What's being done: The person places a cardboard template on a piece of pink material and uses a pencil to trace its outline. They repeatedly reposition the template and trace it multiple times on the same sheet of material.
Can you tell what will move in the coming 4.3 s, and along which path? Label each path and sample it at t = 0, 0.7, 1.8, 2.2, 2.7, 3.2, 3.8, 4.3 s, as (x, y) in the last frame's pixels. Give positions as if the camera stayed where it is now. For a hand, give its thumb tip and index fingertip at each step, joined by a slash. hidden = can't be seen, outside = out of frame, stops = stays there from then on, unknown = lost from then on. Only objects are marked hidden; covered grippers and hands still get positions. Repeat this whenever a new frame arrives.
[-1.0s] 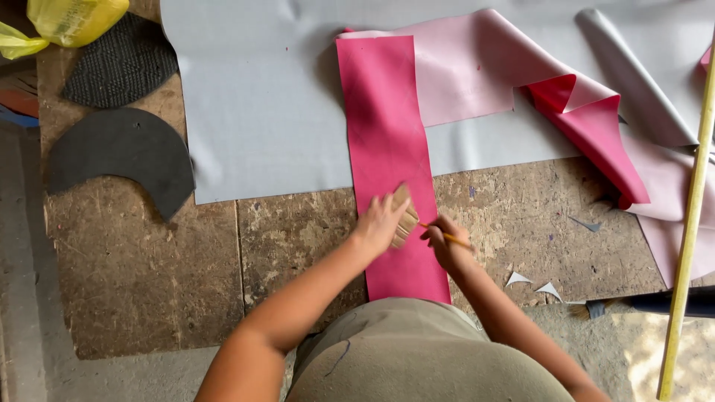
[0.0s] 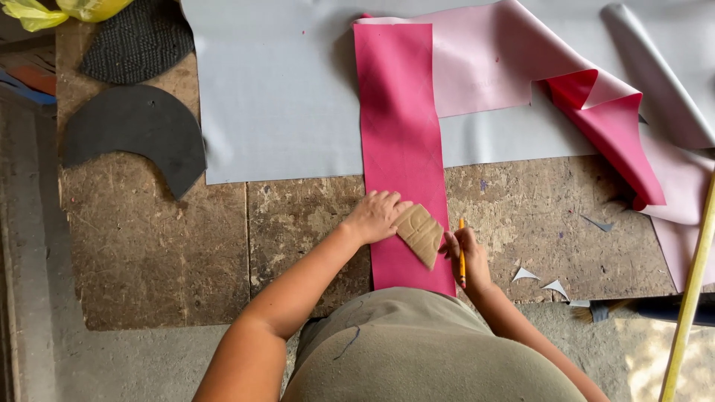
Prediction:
trapezoid cardboard template: (420, 233) (405, 202) (404, 198) stops
orange pencil: (461, 252) (446, 220) (445, 215) (445, 215) (444, 213) (463, 181) (463, 194) (463, 198)
left hand: (394, 227)/(406, 207) (373, 220)/(376, 212) (372, 218)/(376, 215) (372, 218)/(375, 215) (408, 218)/(412, 214) (413, 226)/(426, 211) stops
right hand: (445, 233)/(450, 243) (428, 218)/(439, 214) (431, 214)/(438, 208) (431, 213)/(438, 208) (430, 213)/(437, 205) (440, 172)/(435, 177) (441, 194)/(437, 200) (445, 199)/(441, 204)

